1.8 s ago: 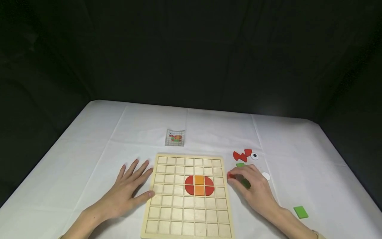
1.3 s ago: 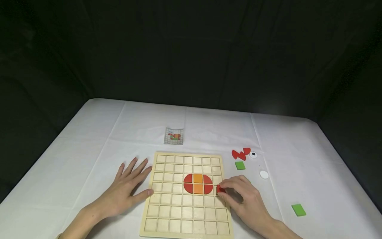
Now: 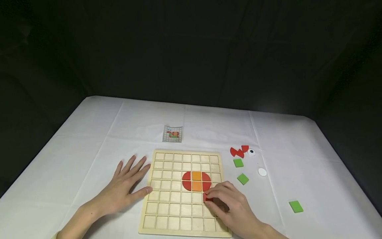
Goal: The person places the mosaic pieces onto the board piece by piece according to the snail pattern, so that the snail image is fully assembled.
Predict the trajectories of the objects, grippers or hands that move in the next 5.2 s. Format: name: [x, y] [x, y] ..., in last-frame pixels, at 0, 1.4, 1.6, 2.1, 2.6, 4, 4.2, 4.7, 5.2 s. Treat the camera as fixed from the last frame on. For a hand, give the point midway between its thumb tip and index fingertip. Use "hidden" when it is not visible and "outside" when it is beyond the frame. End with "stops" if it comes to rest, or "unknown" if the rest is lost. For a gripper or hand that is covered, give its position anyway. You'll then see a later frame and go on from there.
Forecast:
green square tile: [243, 179] [243, 178] [242, 178] [238, 181] [212, 198] [197, 198] stops
right hand: [211, 196] [246, 177] [248, 177] [244, 180] [218, 194] [204, 196] [204, 196] [223, 192] [268, 195]

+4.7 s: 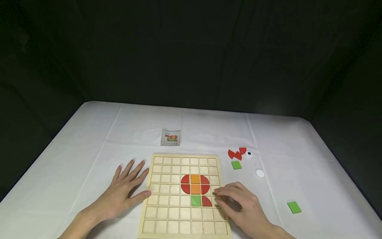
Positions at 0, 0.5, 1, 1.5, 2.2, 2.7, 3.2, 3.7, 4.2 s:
green square tile: [294, 207] [294, 207] [295, 206] [284, 205] [233, 201] [202, 203] [189, 202] [185, 201] [185, 200]
right hand: [221, 195] [267, 196] [295, 200] [286, 202] [236, 199] [206, 200] [195, 198] [192, 196] [203, 188]

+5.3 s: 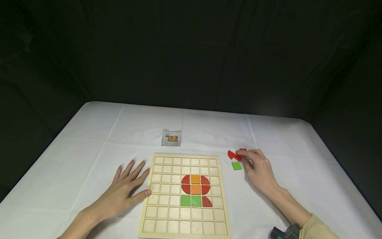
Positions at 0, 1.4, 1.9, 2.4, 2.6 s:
red quarter-circle tile: [238, 157] [235, 157] [223, 169] [199, 194] hidden
right hand: [245, 155] [241, 155] [230, 170] [206, 193] unknown

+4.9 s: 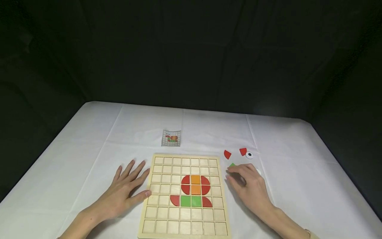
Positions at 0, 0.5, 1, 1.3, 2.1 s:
right hand: [232, 172] [240, 168] stops

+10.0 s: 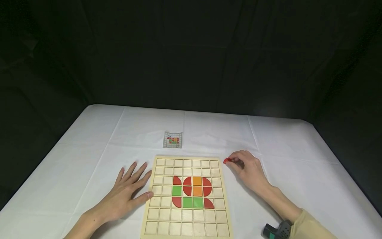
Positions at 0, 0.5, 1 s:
red quarter-circle tile: [227, 161] [218, 166] hidden
right hand: [233, 160] [225, 166] unknown

